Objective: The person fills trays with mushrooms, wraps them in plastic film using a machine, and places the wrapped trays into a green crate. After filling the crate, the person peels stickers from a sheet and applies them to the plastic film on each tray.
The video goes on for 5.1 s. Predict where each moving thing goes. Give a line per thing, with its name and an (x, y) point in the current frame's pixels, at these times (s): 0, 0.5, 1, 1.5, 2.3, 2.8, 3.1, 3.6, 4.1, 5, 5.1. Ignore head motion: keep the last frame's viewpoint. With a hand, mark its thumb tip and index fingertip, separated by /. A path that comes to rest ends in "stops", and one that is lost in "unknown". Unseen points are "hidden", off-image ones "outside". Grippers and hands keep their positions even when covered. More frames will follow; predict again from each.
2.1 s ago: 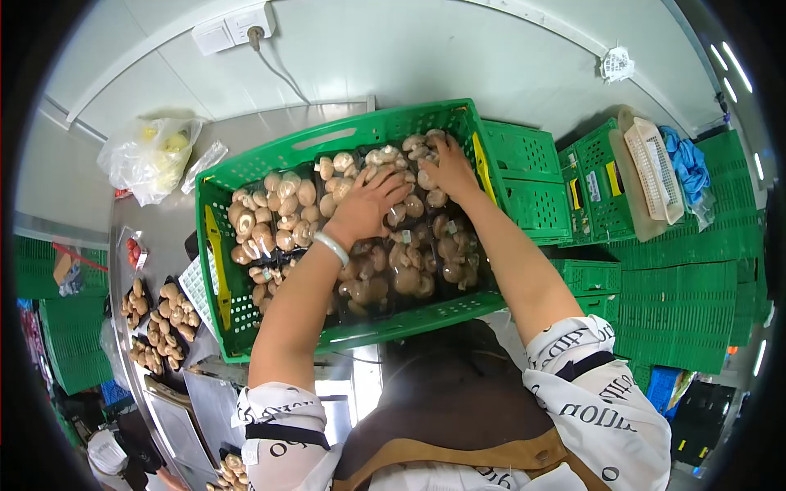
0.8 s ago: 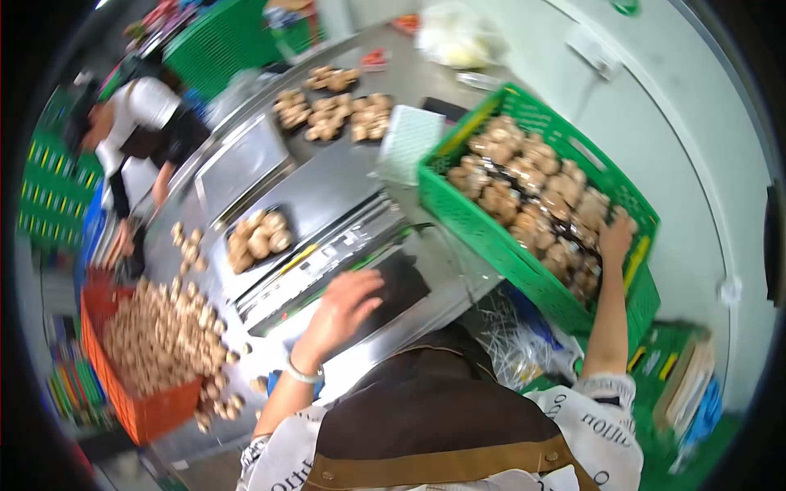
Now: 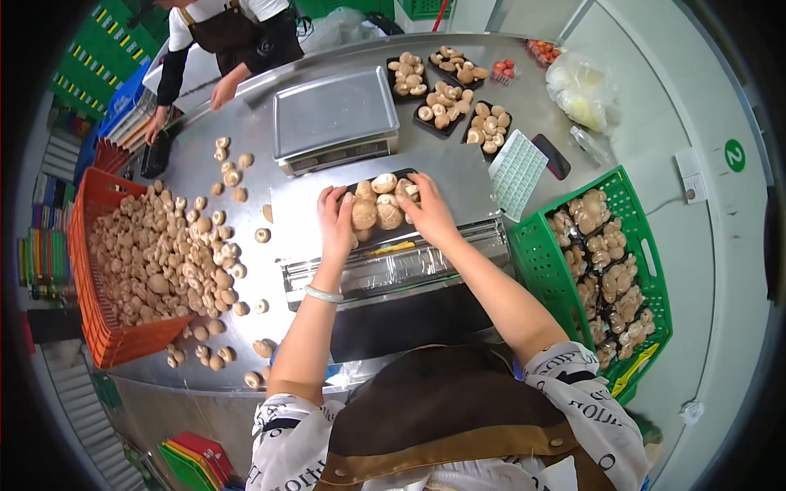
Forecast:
black tray of mushrooms: (379, 204) (387, 210) (387, 210) (393, 227) (417, 328) (437, 348) (460, 338) (499, 435) (597, 304) hidden hidden
clear plastic film: (395, 266) (388, 268) (394, 230) (392, 237) (407, 300) (415, 326) (397, 268) stops
left hand: (346, 198)/(343, 190) (306, 278)/(297, 282) (256, 213)/(267, 217) (351, 201)/(352, 208) (372, 307)/(365, 317) (346, 328)/(342, 328) (404, 313)/(414, 298) (503, 414)/(520, 397) (514, 352)/(519, 343) (308, 105)/(304, 107) (271, 119)/(267, 122)
right hand: (400, 199)/(414, 175) (467, 249)/(482, 245) (520, 178)/(513, 191) (412, 187)/(418, 189) (445, 294)/(453, 296) (500, 321)/(503, 315) (510, 326)/(512, 325) (467, 400)/(448, 394) (615, 289)/(603, 273) (562, 168)/(562, 154) (503, 143)/(501, 133)

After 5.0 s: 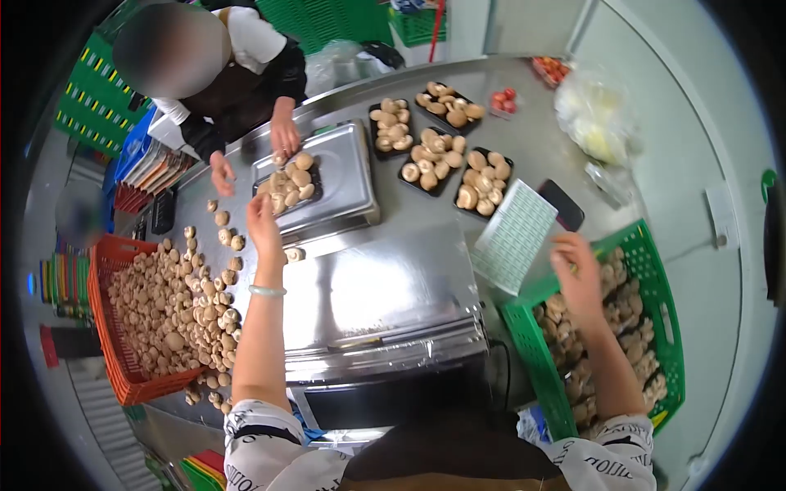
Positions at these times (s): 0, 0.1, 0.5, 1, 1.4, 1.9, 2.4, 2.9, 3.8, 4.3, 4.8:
black tray of mushrooms: (289, 185) (289, 185) (289, 185) (292, 195) (343, 297) (341, 309) (336, 313) (345, 308) (341, 313) (341, 313) (349, 339)
clear plastic film: (387, 351) (387, 351) (387, 351) (387, 351) (387, 351) (387, 351) (387, 351) (387, 351) (374, 353) (336, 318) (363, 328)
round brown mushroom: (303, 161) (303, 161) (303, 161) (315, 163) (373, 262) (368, 258) (347, 290) hidden hidden hidden hidden
left hand: (266, 197)/(266, 195) (242, 203)/(243, 202) (241, 200)/(248, 199) (254, 205)/(254, 199) (299, 310)/(296, 295) (328, 340)/(294, 299) (321, 344)/(289, 304) (343, 338)/(319, 294) (306, 367)/(297, 370) (221, 304)/(230, 310) (310, 307)/(315, 311)
right hand: (555, 258)/(557, 239) (475, 238)/(475, 222) (310, 164)/(330, 153) (309, 192)/(323, 158) (369, 304)/(385, 256) (351, 281)/(361, 250) (334, 320)/(342, 289) (363, 317)/(361, 291) (422, 348)/(439, 349) (403, 277)/(395, 285) (366, 303)/(378, 296)

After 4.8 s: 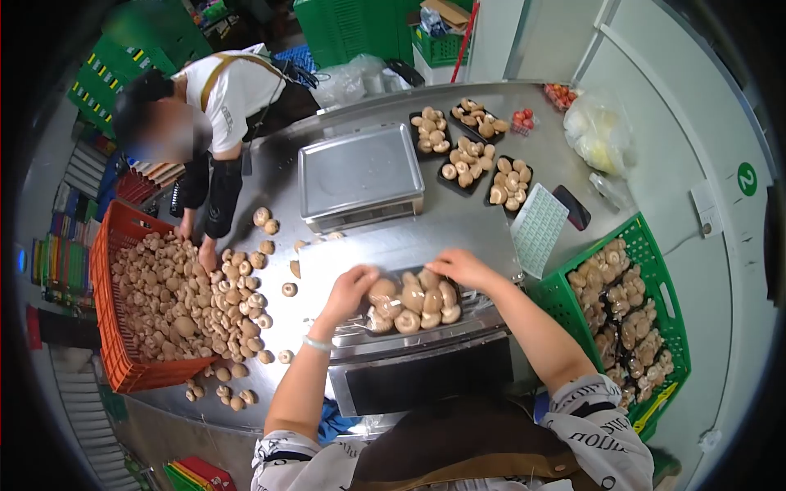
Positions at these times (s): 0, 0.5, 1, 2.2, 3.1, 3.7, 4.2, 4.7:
black tray of mushrooms: (413, 302) (428, 366) (440, 386) (528, 490) (593, 323) hidden hidden hidden
clear plastic film: (413, 302) (422, 345) (435, 366) (417, 328) stops
left hand: (374, 272)/(376, 278) (362, 345)/(368, 355) (396, 377)/(389, 374) (532, 485)/(546, 468) (537, 370)/(538, 367) (299, 229)/(304, 226) (309, 154)/(305, 158) (338, 164)/(317, 158)
right hand: (429, 268)/(436, 266) (475, 323)/(474, 321) (476, 358)/(483, 356) (518, 450)/(516, 439) (606, 325)/(599, 324) (566, 255)/(576, 229) (349, 147)/(365, 141) (363, 160)/(378, 149)

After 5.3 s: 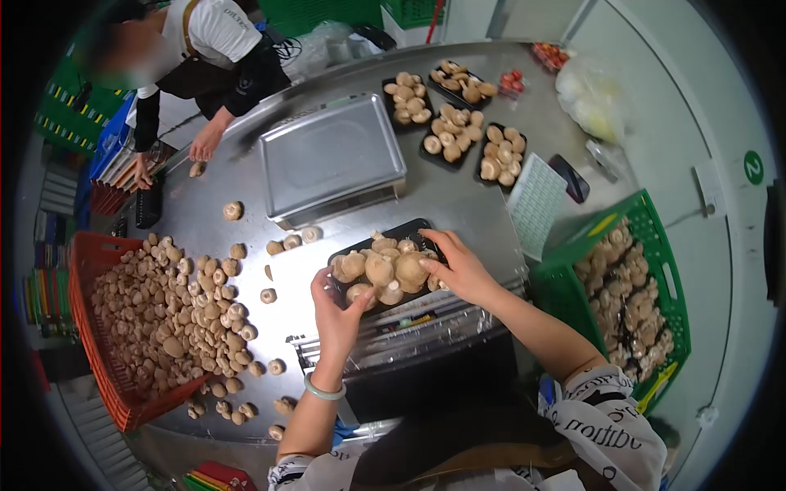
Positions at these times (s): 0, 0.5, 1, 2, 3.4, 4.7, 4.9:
black tray of mushrooms: (387, 268) (399, 277) (399, 275) (400, 321) (437, 389) (508, 475) (528, 480)
clear plastic film: (411, 336) (411, 336) (411, 336) (410, 330) (433, 373) (415, 332) (415, 332)
small brown mushroom: (436, 281) (456, 288) (425, 254) hidden hidden hidden hidden
left hand: (371, 292)/(333, 271) (419, 305)/(413, 269) (422, 305)/(411, 269) (251, 350)/(263, 363) (389, 385)/(388, 390) (515, 463)/(525, 443) (553, 481)/(561, 455)
right hand: (423, 264)/(426, 233) (452, 304)/(460, 273) (433, 262)/(435, 241) (554, 277)/(543, 285) (470, 360)/(472, 360) (515, 475)/(502, 476) (571, 450)/(565, 438)

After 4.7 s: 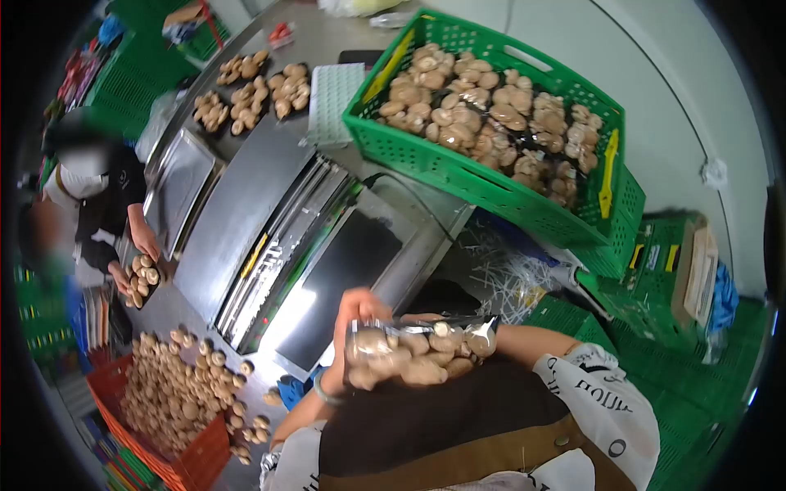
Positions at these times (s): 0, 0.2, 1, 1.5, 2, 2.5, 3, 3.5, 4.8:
black tray of mushrooms: (420, 352) (432, 348) (507, 148) (486, 129) hidden hidden hidden hidden hidden
black tray of mushrooms: (141, 280) (141, 280) (141, 280) (141, 280) (141, 280) (141, 280) (140, 203) (157, 211) (211, 229)
left hand: (384, 330)/(378, 300) (433, 335)/(451, 297) (463, 141)/(474, 110) (465, 137)/(465, 94) (157, 276)/(164, 269) (145, 257)/(150, 253) (147, 222)/(150, 223) (177, 241)/(168, 240) (222, 238)/(200, 225)
right hand: (415, 349)/(398, 356) (440, 281)/(432, 271) (531, 138)/(521, 140) (499, 160)/(494, 132) (314, 158)/(302, 136) (174, 180)/(182, 167) (155, 192)/(164, 167) (181, 201)/(178, 170) (208, 222)/(204, 201)

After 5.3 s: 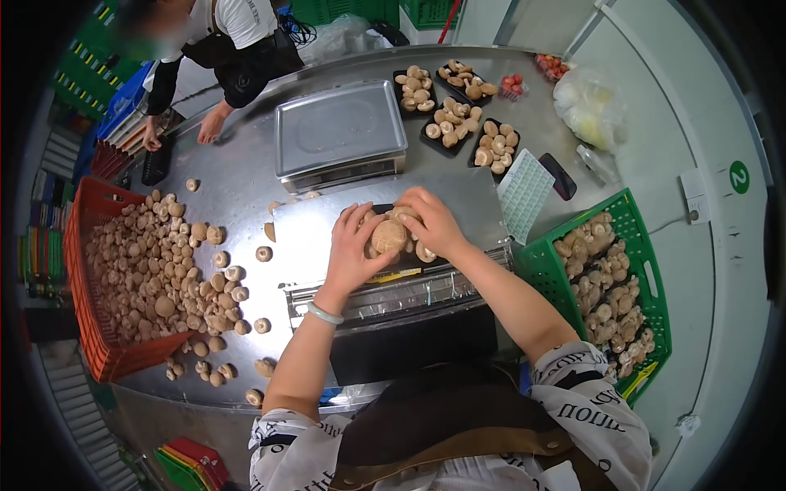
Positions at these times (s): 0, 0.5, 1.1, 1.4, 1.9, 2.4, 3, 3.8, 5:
black tray of mushrooms: (393, 236) (393, 233) (393, 233) (393, 233) (400, 277) (424, 362) (432, 360) (494, 449) (595, 359)
clear plastic film: (399, 293) (399, 293) (408, 282) (389, 204) (399, 274) (412, 333) (412, 346) (393, 259) (393, 259)
left hand: (393, 253)/(384, 218) (303, 270)/(294, 267) (290, 278)/(293, 291) (339, 197)/(339, 201) (356, 259)/(356, 265) (371, 348)/(373, 353) (367, 356)/(360, 354) (498, 419)/(505, 402) (589, 350)/(608, 336)
right hand: (403, 219)/(402, 204) (482, 233)/(488, 220) (529, 246)/(522, 258) (439, 181)/(443, 184) (438, 241)/(438, 244) (470, 320)/(466, 328) (489, 344)/(490, 340) (496, 449)/(490, 450) (610, 364)/(621, 365)

